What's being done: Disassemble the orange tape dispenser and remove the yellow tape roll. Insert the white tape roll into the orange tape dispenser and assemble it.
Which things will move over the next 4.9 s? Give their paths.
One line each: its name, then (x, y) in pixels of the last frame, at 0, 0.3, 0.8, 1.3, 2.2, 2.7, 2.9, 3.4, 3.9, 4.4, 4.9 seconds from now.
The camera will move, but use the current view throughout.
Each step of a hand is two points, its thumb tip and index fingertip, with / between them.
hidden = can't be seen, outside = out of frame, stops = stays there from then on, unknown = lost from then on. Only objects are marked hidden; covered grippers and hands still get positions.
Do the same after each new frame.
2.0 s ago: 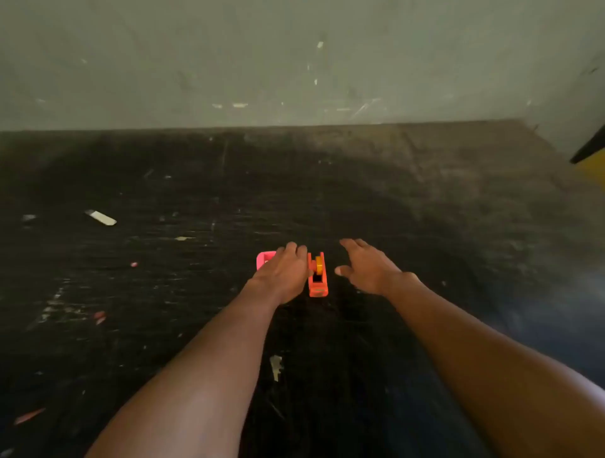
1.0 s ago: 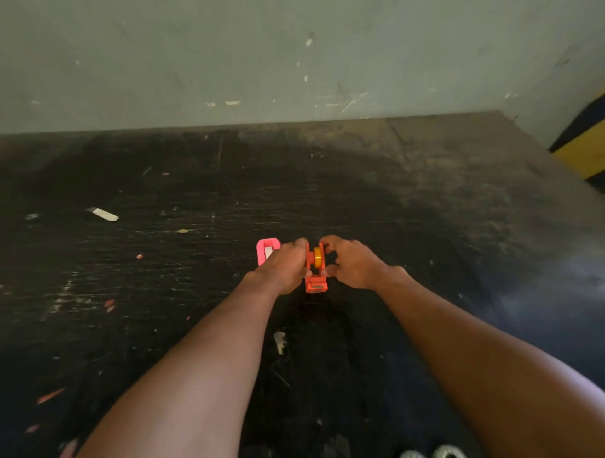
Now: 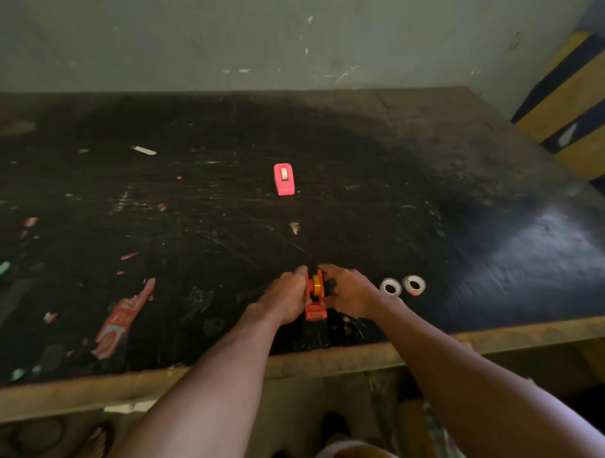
orange tape dispenser body: (318, 299) (328, 301) (330, 294) (331, 296) (333, 295) (328, 293) (323, 295) stops
orange dispenser side cover: (308, 292) (320, 293) (317, 285) (283, 298) (282, 304) stops
yellow tape roll: (317, 285) (326, 287) (328, 281) (330, 283) (331, 279) (315, 280) (304, 277) (300, 270) (331, 261) (364, 282) (387, 290)
white tape roll: (390, 288) (390, 288) (390, 288) (390, 288) (390, 288) (390, 288) (390, 288) (390, 288) (390, 288) (385, 286) (404, 262)
left hand: (308, 298)/(309, 274) (317, 302)/(315, 274) (322, 296)/(318, 273) (277, 307)/(273, 276) (330, 281)/(324, 278) (314, 285)/(316, 277) (305, 279)/(305, 272) (303, 270)/(301, 264) (338, 266)/(331, 253) (362, 291)/(361, 268) (385, 296)/(377, 277)
right hand: (323, 300)/(315, 270) (332, 300)/(323, 277) (334, 294)/(323, 271) (335, 296)/(327, 269) (334, 295)/(328, 273) (330, 296)/(322, 278) (325, 299)/(318, 277) (325, 301)/(325, 271) (393, 288)/(396, 273) (387, 291)/(385, 273) (407, 266)/(406, 253)

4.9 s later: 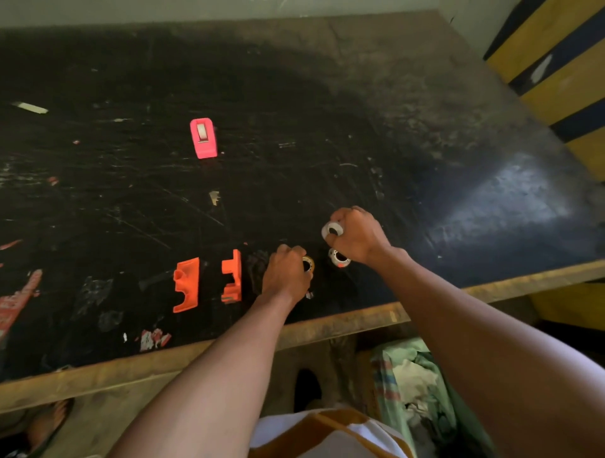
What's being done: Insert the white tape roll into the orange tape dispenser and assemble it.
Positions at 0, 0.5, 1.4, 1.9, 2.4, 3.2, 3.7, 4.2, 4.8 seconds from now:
orange tape dispenser body: (233, 277) (233, 277) (233, 277) (230, 279) (225, 259) (219, 255) (201, 266) (212, 260) (220, 264)
white tape roll: (332, 231) (276, 230) (202, 260) (200, 262) (207, 252) (211, 243) (214, 242) (219, 239) (230, 241)
left hand: (308, 271)/(303, 249) (267, 255)/(261, 217) (196, 272)/(194, 246) (198, 273)/(193, 246) (196, 266)/(205, 243) (203, 252)/(205, 234) (209, 260)/(213, 230) (207, 260)/(213, 228) (200, 255)/(207, 216)
right hand: (329, 237)/(332, 222) (276, 220)/(276, 238) (237, 289)/(248, 242) (233, 285)/(241, 247) (228, 263)/(235, 227) (222, 260)/(226, 219) (212, 264)/(203, 236) (220, 262)/(225, 227) (228, 264)/(231, 227)

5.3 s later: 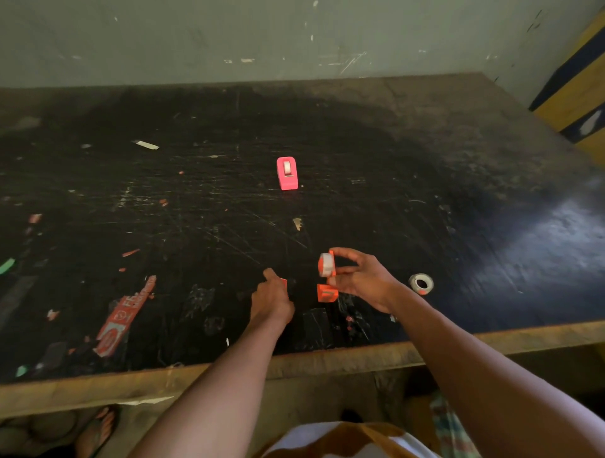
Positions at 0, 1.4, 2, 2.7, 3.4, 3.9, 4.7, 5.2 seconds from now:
orange tape dispenser body: (330, 281) (328, 286) (326, 283) (324, 284) (318, 280) (321, 269) (324, 263) (321, 260)
orange dispenser side cover: (284, 286) (306, 278) (307, 276) (305, 278) (303, 274) (306, 263) (309, 257) (307, 252)
white tape roll: (326, 264) (323, 268) (320, 266) (318, 267) (311, 264) (315, 252) (318, 247) (315, 244)
left hand: (289, 306)/(270, 280) (306, 276)/(304, 255) (305, 273)/(305, 254) (302, 273)/(303, 255) (302, 270)/(300, 251) (303, 257)/(307, 250) (310, 273)/(313, 247) (313, 269)/(315, 244)
right hand: (333, 283)/(329, 252) (327, 284)/(321, 255) (327, 283)/(319, 252) (325, 286)/(318, 253) (319, 283)/(312, 252) (323, 270)/(319, 244) (326, 265)/(320, 237) (324, 262)/(319, 235)

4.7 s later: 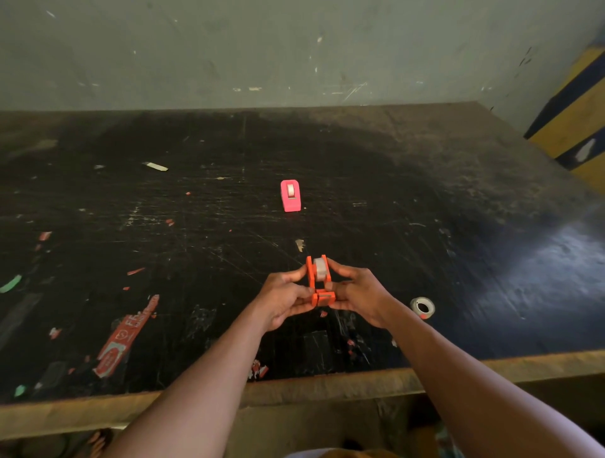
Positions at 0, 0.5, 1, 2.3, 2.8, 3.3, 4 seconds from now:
orange tape dispenser body: (325, 285) (323, 282) (308, 280) (329, 218) (322, 188) stops
orange dispenser side cover: (311, 280) (309, 275) (296, 273) (320, 214) (315, 184) stops
white tape roll: (320, 269) (317, 266) (304, 264) (326, 208) (319, 180) stops
left hand: (312, 295)/(315, 269) (315, 291)/(317, 267) (301, 289)/(308, 266) (322, 228)/(315, 204) (318, 196)/(318, 184) stops
right hand: (327, 288)/(322, 260) (325, 284)/(321, 257) (310, 282)/(307, 255) (334, 222)/(323, 210) (326, 193)/(320, 184) (324, 194)/(322, 178) (323, 182)/(320, 188)

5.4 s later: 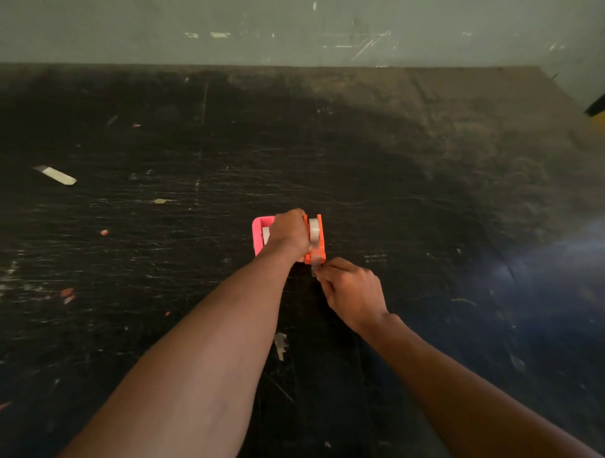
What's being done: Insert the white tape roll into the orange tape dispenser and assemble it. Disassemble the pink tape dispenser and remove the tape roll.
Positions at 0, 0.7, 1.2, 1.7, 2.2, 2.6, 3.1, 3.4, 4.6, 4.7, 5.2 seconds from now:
orange tape dispenser body: (320, 245) (318, 242) (318, 244) (318, 243) (317, 230) stops
pink tape dispenser: (262, 234) (262, 234) (262, 234) (262, 234) (262, 234) (262, 234) (268, 247) (264, 273) outside outside outside
translucent whitish tape roll: (266, 234) (266, 234) (266, 234) (266, 234) (266, 234) (266, 234) (268, 238) (263, 261) outside outside outside
left hand: (311, 244)/(304, 217) (311, 241)/(305, 218) (307, 243)/(304, 222) (304, 249)/(302, 220) (249, 216)/(254, 192) (253, 243)/(243, 212) (261, 245)/(258, 217) (253, 264)/(253, 232) outside/(243, 456) outside outside
right hand: (319, 274)/(313, 272) (317, 262)/(321, 256) (314, 258)/(319, 236) (315, 258)/(317, 246) (325, 245)/(333, 210) (280, 251)/(280, 227) (274, 245)/(275, 221) (272, 272)/(269, 244) outside/(266, 453) outside outside

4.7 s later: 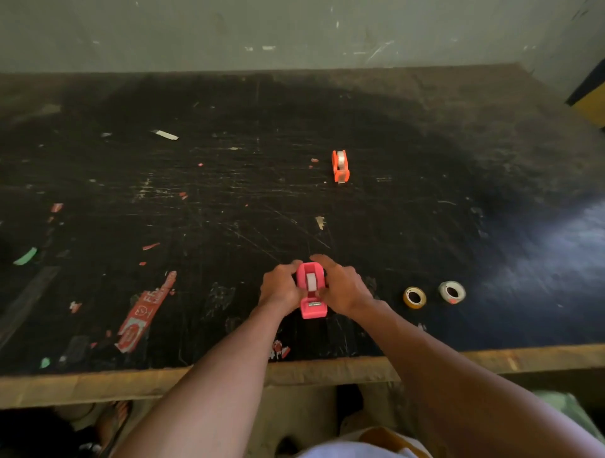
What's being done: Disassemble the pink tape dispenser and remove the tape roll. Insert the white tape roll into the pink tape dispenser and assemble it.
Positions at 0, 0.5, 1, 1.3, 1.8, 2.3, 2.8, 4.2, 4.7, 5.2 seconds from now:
white tape roll with red label: (452, 292) (452, 292) (452, 292) (452, 292) (452, 292) (452, 292) (452, 292) (391, 258) (320, 265) (306, 271)
translucent whitish tape roll: (312, 282) (312, 282) (318, 276) (318, 278) (330, 286) (388, 291) (375, 298) (374, 302) (374, 302) hidden
small clear plastic spindle: hidden hidden hidden (308, 278) (321, 282) (353, 275) (356, 275) (359, 255) (310, 266) (299, 270)
left hand: (309, 285)/(309, 273) (303, 276)/(308, 271) (304, 291)/(286, 258) (312, 284)/(313, 271) (327, 290)/(324, 279) (347, 276)/(350, 273) (350, 274)/(354, 272) (354, 254)/(355, 251) (309, 266)/(313, 262) (299, 272)/(302, 265)
right hand: (312, 287)/(309, 256) (315, 289)/(308, 275) (321, 285)/(311, 260) (322, 286)/(315, 271) (333, 296)/(325, 286) (386, 306)/(387, 288) (376, 308)/(376, 289) (389, 267)/(391, 251) (323, 279)/(317, 253) (308, 282)/(300, 262)

